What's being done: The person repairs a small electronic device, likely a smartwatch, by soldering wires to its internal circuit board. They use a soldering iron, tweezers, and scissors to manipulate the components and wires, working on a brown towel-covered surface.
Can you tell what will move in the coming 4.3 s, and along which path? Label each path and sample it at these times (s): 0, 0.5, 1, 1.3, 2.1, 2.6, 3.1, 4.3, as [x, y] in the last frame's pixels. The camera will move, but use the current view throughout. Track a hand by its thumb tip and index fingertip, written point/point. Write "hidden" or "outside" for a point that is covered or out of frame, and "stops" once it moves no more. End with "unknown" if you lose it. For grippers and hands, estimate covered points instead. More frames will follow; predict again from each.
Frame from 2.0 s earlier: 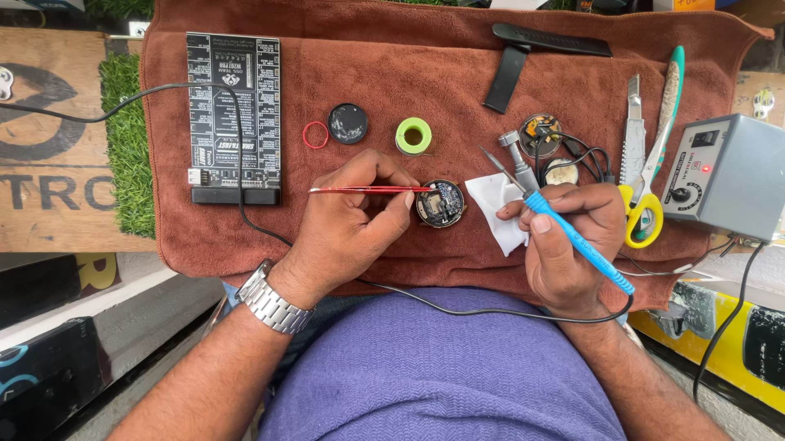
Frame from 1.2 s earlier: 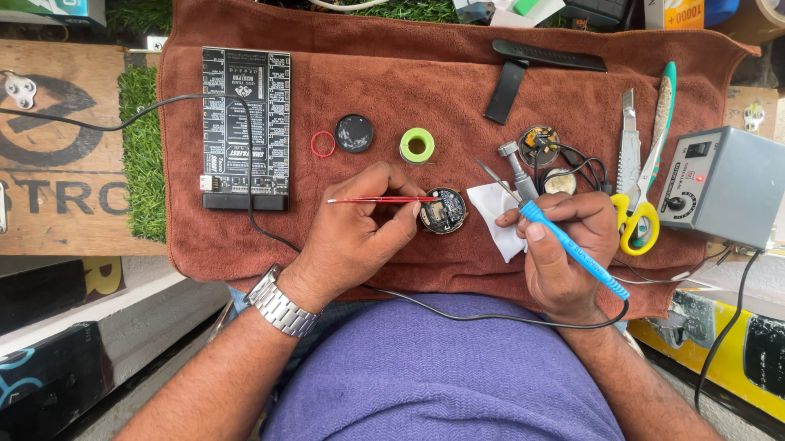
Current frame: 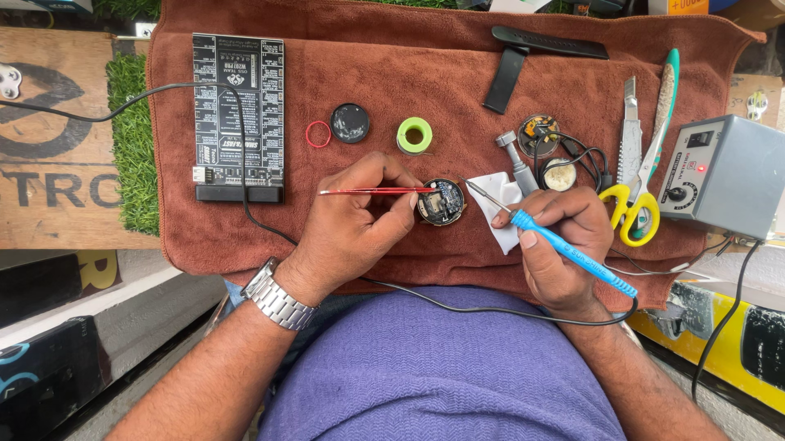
blue soldering iron: [552, 239] [548, 244] [540, 249] stops
right hand: [525, 230]/[542, 217] [518, 232]/[534, 222] [508, 238]/[523, 229] stops

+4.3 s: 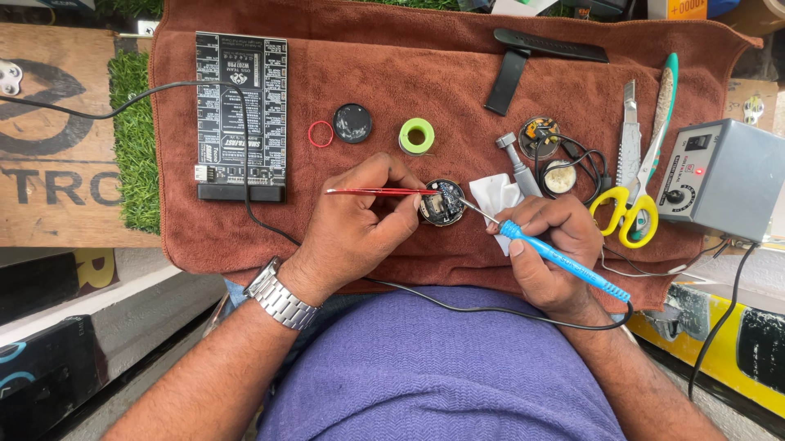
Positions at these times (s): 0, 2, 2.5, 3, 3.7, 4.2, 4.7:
blue soldering iron: [545, 250] [549, 218] [556, 224] [562, 220] [565, 220] [563, 218] [570, 218]
red tweezers: [383, 191] [391, 171] stops
right hand: [514, 238]/[527, 228] [535, 210]/[553, 200] [540, 212]/[556, 206] [545, 210]/[562, 195] [553, 217]/[550, 202] [549, 216]/[560, 200] [554, 215]/[569, 203]

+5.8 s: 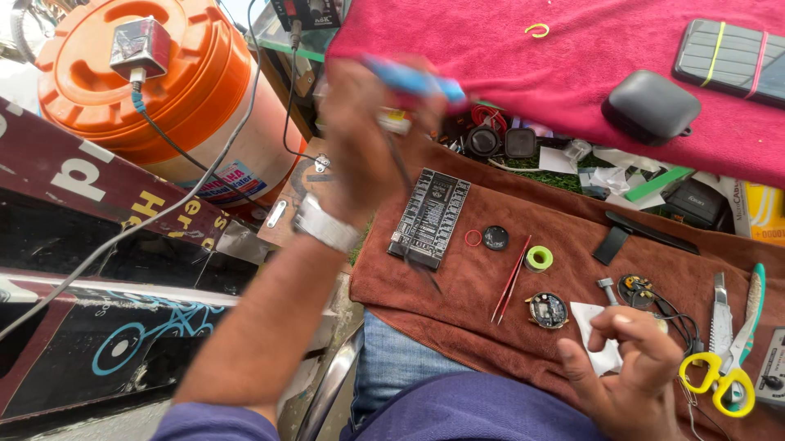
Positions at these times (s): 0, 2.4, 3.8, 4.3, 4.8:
thin gray wire: outside outside [728, 428] [739, 433] [721, 426]
right hand: [567, 349]/[624, 326] [616, 345]/[667, 323] [753, 418]/[760, 411] [723, 409]/[739, 408] [712, 413]/[732, 414]

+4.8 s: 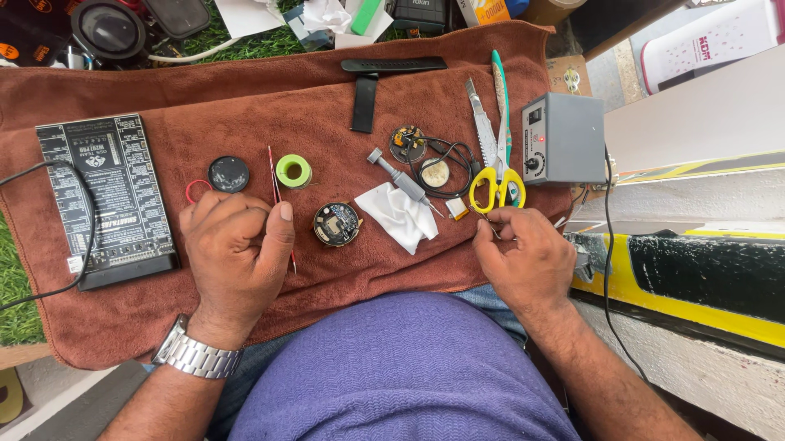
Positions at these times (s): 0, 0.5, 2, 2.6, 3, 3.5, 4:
small silver battery with yellow tape: [456, 207] [456, 207] [456, 207] hidden hidden hidden [486, 205]
thin gray wire: [493, 229] [488, 223] [490, 227] [569, 223] [572, 225] [573, 222] hidden
left hand: [290, 207]/[278, 239] [291, 206]/[278, 237] [425, 233]/[406, 232] [481, 218]/[480, 214] [479, 224]/[474, 222] [489, 221]/[494, 203] [488, 223]/[489, 184]
right hand: [483, 226]/[495, 218] [479, 220]/[489, 211] [481, 218]/[488, 219] [492, 219]/[493, 219] [492, 220]/[495, 227] [498, 216]/[500, 225] [515, 206]/[518, 213]

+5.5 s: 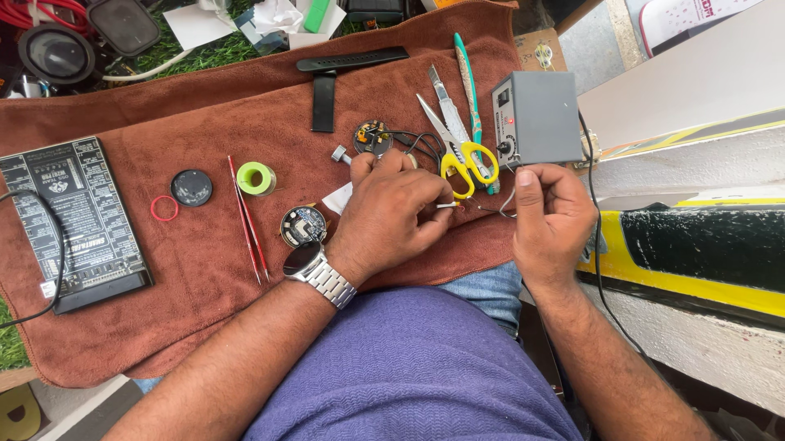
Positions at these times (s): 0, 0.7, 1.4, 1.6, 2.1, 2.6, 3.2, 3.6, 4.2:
small silver battery with yellow tape: [448, 205] [445, 199] [449, 196] [451, 196] [449, 197] [449, 194] [458, 177] [397, 247] [335, 290]
thin gray wire: [507, 203] [541, 205] stops
left hand: [449, 214]/[446, 204] [441, 210]/[446, 197] [450, 208]/[443, 198] [448, 204]/[440, 199] [448, 203]/[438, 199] [448, 202]/[436, 198] [450, 194]/[446, 187] [399, 256]/[389, 222] [325, 316]/[299, 321]
right hand: [523, 174]/[519, 175] [467, 207]/[471, 201] [468, 195]/[472, 186] [468, 203]/[472, 189] [456, 205]/[469, 194] [455, 201]/[460, 192] [485, 185]/[489, 164] [445, 254]/[436, 229] [367, 293]/[366, 271]

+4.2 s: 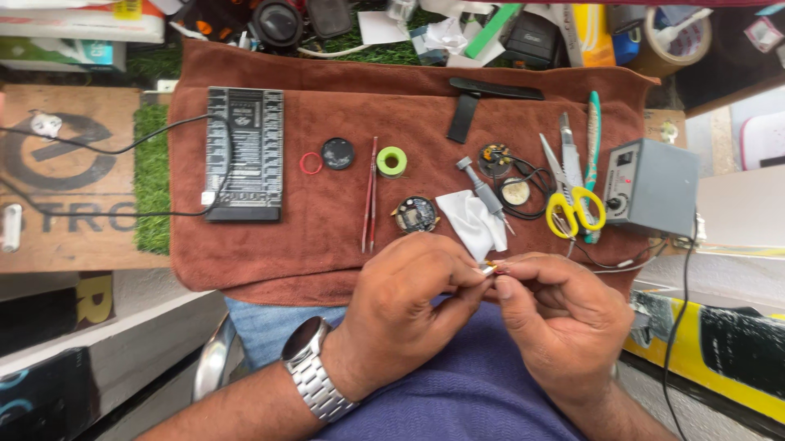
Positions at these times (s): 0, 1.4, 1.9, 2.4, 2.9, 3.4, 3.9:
open round smartwatch body: [416, 216] [416, 216] [432, 245] [477, 314] [477, 322] [477, 318] [453, 276]
small silver battery with yellow tape: [488, 269] [485, 222] [477, 218] stops
left hand: [482, 287]/[469, 281] [392, 219]/[366, 200] [442, 275]/[429, 220] [477, 352]/[471, 270] [478, 356]/[479, 273] [478, 348]/[476, 270] [469, 300]/[461, 224]
right hand: [506, 283]/[509, 264] [497, 238]/[498, 228] [484, 258]/[485, 221] [502, 337]/[496, 272] [495, 335]/[486, 273] [497, 331]/[491, 271] [493, 297]/[496, 246]

